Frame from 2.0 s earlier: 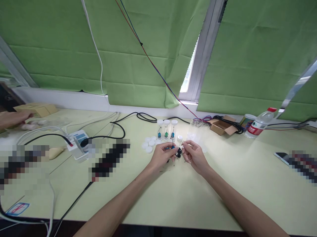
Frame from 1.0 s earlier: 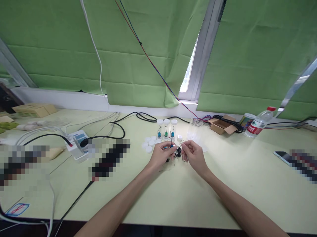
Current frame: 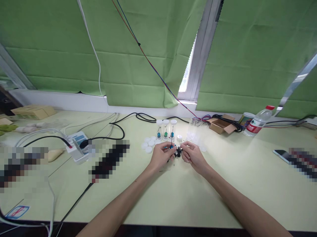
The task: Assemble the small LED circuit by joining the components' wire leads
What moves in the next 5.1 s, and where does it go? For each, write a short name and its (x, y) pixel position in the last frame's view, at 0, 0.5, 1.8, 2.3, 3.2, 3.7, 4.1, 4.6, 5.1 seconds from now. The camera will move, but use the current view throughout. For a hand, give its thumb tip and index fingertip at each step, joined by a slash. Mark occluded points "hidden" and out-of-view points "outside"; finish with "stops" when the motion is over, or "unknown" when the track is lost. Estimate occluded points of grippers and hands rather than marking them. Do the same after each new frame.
right hand: (181, 144)/(184, 149) (183, 145)/(180, 142) (184, 143)/(181, 147) (184, 141)/(182, 148) (184, 142)/(182, 145) (182, 143)/(183, 148) (181, 144)/(184, 151) (182, 143)/(182, 149) (183, 144)/(180, 145)

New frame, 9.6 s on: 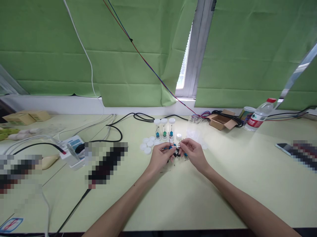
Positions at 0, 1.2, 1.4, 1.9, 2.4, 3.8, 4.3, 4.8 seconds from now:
left hand: (178, 147)/(175, 149) (177, 147)/(175, 149) (177, 147)/(175, 149) (177, 148)/(176, 150) (178, 147)/(176, 149) (174, 146)/(173, 147) (172, 143)/(166, 141) (171, 142)/(170, 142)
right hand: (181, 144)/(181, 146) (180, 144)/(180, 148) (179, 144)/(181, 148) (180, 144)/(181, 145) (181, 143)/(182, 145) (178, 156)/(177, 159) (178, 155)/(174, 153) (177, 156)/(175, 158)

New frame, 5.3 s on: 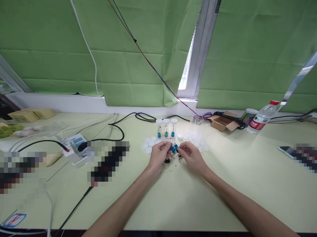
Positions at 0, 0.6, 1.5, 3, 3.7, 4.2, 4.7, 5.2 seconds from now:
left hand: (172, 142)/(173, 146) (175, 145)/(174, 147) (178, 146)/(175, 149) (179, 152)/(176, 148) (178, 148)/(173, 146) (177, 147)/(174, 146) (177, 145)/(175, 145) (176, 144)/(174, 145)

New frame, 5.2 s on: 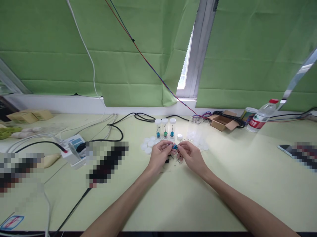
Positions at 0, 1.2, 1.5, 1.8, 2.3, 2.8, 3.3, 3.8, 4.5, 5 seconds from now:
left hand: (175, 144)/(173, 145) (166, 138)/(172, 144) (167, 138)/(172, 144) (168, 138)/(173, 143) (169, 139)/(170, 144) (169, 140)/(171, 143) (169, 140)/(169, 142) (167, 140)/(166, 142) (170, 139)/(169, 137) (165, 137)/(166, 140)

